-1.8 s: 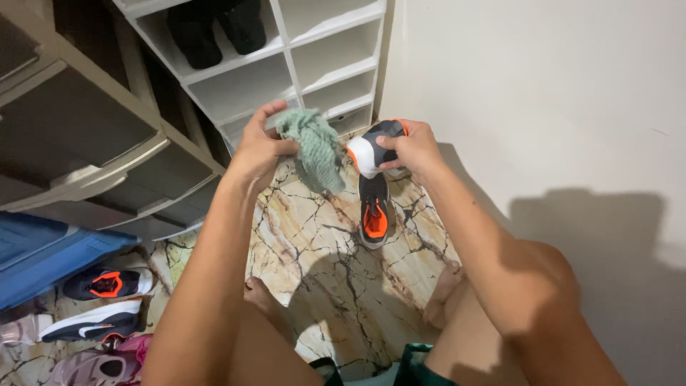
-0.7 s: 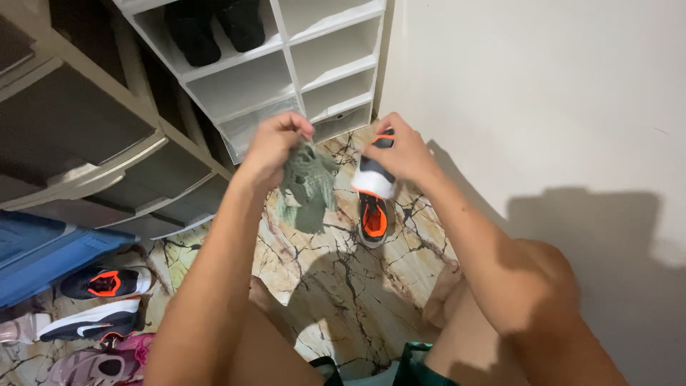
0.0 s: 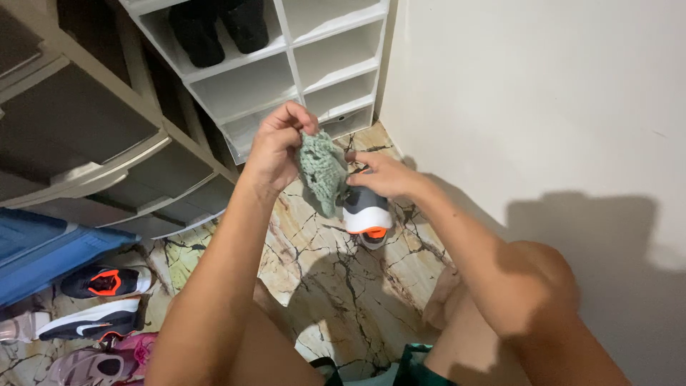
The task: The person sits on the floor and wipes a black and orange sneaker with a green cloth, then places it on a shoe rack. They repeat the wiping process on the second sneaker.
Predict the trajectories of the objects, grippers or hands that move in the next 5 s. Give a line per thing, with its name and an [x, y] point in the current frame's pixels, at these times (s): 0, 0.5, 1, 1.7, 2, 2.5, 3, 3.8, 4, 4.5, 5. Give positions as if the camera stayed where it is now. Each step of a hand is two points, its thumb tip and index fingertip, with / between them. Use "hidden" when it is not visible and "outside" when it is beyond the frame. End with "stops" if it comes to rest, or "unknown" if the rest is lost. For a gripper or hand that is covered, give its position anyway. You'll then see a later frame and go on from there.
green cloth: [322, 169] [308, 184] [314, 212] [321, 230] [323, 231] [338, 187] [385, 204] [338, 171] [337, 169] [356, 170] [352, 187]
black and orange sneaker: [366, 204] [337, 207] [341, 198] [344, 198] [345, 202] [347, 225] stops
left hand: [301, 144]/[303, 124] [308, 150]/[316, 140] [315, 189]/[327, 189] [322, 211]/[335, 210] [327, 206]/[337, 204] [307, 187]/[321, 180] [359, 191]/[361, 165] [314, 150]/[315, 148] [318, 147]/[321, 141] [358, 181]/[354, 157] [337, 170]/[344, 163]
right hand: [348, 184]/[343, 162] [347, 216]/[339, 197] [347, 240]/[338, 222] [354, 242]/[340, 226] [347, 236]/[341, 222] [358, 168]/[353, 153] [362, 169]/[344, 157] [374, 180]/[351, 163] [366, 170]/[355, 141] [370, 162]/[360, 144] [368, 171]/[372, 164]

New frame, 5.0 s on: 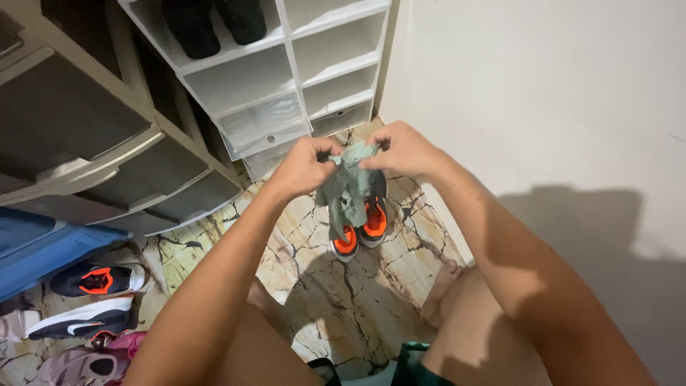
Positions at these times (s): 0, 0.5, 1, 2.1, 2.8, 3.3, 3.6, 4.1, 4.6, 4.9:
green cloth: [348, 184] [371, 169] [353, 180] [334, 143] [349, 174] [341, 152] [363, 161] [344, 158] [344, 150] [351, 149]
left hand: [333, 167]/[341, 161] [335, 170]/[349, 164] [360, 156]/[352, 132] [263, 121]/[277, 119] [343, 163]/[349, 154] [317, 147]/[322, 130] [331, 169]/[359, 148] [318, 164]/[357, 137] [322, 149]/[342, 130] [345, 142]/[339, 134]
right hand: [364, 169]/[369, 162] [378, 160]/[381, 153] [355, 159]/[358, 132] [389, 139]/[379, 142] [369, 144]/[355, 144] [367, 144]/[362, 134] [366, 133]/[361, 121] [371, 176]/[367, 143] [359, 154]/[359, 153] [362, 147]/[372, 143]

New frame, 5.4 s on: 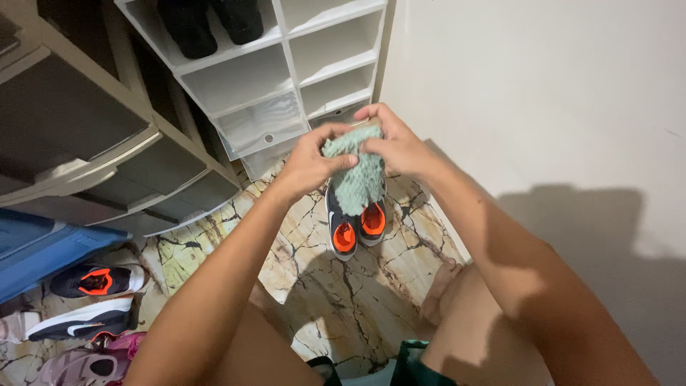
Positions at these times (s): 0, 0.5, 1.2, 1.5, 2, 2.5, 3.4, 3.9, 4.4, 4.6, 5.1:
green cloth: [356, 169] [353, 162] [345, 145] [346, 143] [344, 143] [340, 151] [327, 179] [326, 175] [316, 158] [312, 150] [321, 158]
black and orange sneaker: [342, 223] [342, 223] [342, 223] [342, 223] [342, 223] [342, 223] [341, 220] [343, 214] [334, 198] [344, 181] [348, 156]
left hand: [358, 163]/[353, 130] [348, 145]/[336, 137] [342, 148]/[330, 134] [339, 139]/[336, 119] [330, 143]/[331, 140] [344, 158]/[341, 141] [307, 186]/[315, 168] [307, 183]/[313, 166] [303, 167]/[304, 149] [303, 159]/[302, 135] [319, 171]/[318, 145]
right hand: [362, 145]/[357, 120] [355, 136]/[346, 131] [348, 177]/[361, 139] [347, 161]/[348, 140] [356, 159]/[355, 126] [350, 159]/[351, 127] [354, 254]/[348, 239] [348, 251]/[346, 240] [352, 212]/[350, 198] [365, 197]/[353, 177] [380, 178]/[369, 159]

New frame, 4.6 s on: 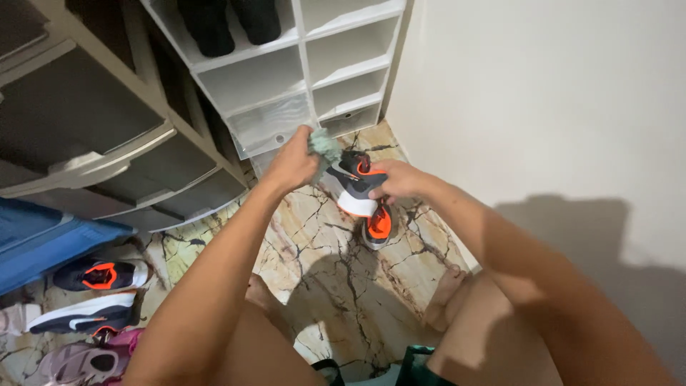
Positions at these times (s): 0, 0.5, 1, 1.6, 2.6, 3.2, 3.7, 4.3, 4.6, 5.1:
green cloth: [324, 149] [333, 157] [329, 156] [326, 154] [273, 133] [356, 171] [332, 149] [355, 160] [344, 145] [354, 143]
black and orange sneaker: [355, 180] [361, 155] [360, 157] [360, 147] [355, 157] [371, 143] [366, 142] [375, 140] [378, 146] [388, 147]
left hand: [316, 157]/[315, 134] [330, 170]/[330, 144] [322, 170]/[329, 144] [318, 165]/[326, 140] [275, 143]/[270, 121] [349, 184]/[358, 158] [327, 160]/[330, 137] [340, 171]/[361, 154] [330, 161]/[347, 136] [342, 159]/[364, 144]
right hand: [373, 197]/[362, 177] [390, 178]/[378, 160] [394, 181]/[380, 160] [400, 176]/[392, 161] [414, 180]/[412, 165] [392, 163]/[386, 148] [382, 158]/[378, 143] [378, 159]/[373, 134] [375, 155]/[375, 139] [388, 119]/[387, 112]

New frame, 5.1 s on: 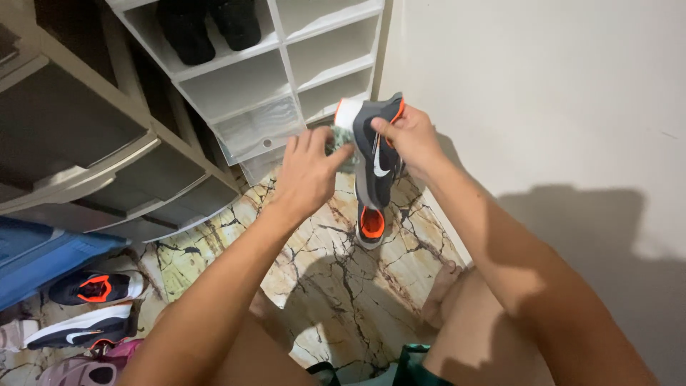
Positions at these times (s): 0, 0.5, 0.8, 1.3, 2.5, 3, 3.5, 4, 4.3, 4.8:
green cloth: [341, 147] [333, 128] [342, 143] [355, 194] [360, 187] [334, 143] [338, 144] [364, 176] [364, 192] [346, 147]
black and orange sneaker: [374, 150] [376, 160] [373, 168] [384, 155] [386, 157] [376, 158] [377, 166] [382, 161] [389, 153] [374, 168]
left hand: [330, 164]/[351, 148] [321, 146]/[345, 127] [331, 155]/[352, 142] [340, 201]/[363, 191] [343, 201]/[368, 189] [324, 155]/[340, 141] [321, 157]/[344, 141] [348, 186]/[369, 176] [345, 197]/[370, 187] [334, 161]/[353, 142]
right hand: [375, 122]/[375, 114] [382, 117]/[379, 116] [383, 116]/[378, 116] [401, 105]/[395, 109] [408, 102]/[402, 108] [388, 111]/[379, 116] [383, 114]/[372, 121] [413, 100]/[399, 109] [424, 94]/[410, 102] [393, 103]/[380, 114]

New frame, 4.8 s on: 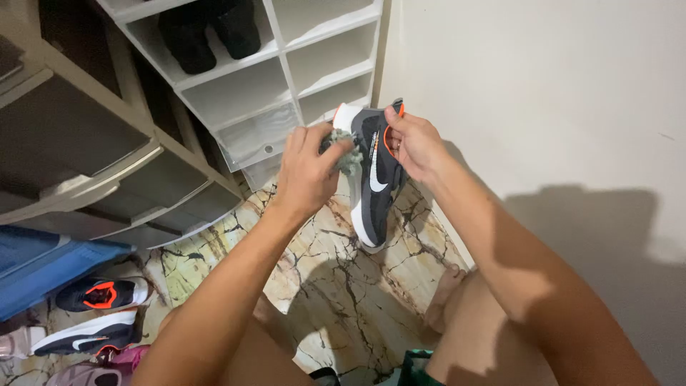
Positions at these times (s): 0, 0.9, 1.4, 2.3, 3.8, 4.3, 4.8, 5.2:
green cloth: [343, 151] [329, 139] [339, 143] [360, 181] [329, 144] [345, 159] [343, 150] [361, 179]
black and orange sneaker: [372, 172] [372, 177] [374, 174] [387, 159] [372, 169] [375, 176] [375, 174] [384, 174]
left hand: [331, 165]/[350, 146] [326, 155]/[326, 133] [331, 156]/[341, 137] [348, 189]/[362, 177] [324, 155]/[331, 140] [333, 167]/[347, 154] [334, 159]/[347, 143] [348, 183]/[362, 176]
right hand: [390, 107]/[377, 118] [371, 126]/[365, 134] [390, 112]/[378, 121] [423, 96]/[407, 105] [374, 123]/[366, 128] [389, 114]/[378, 123] [392, 112]/[380, 121] [403, 109]/[391, 120]

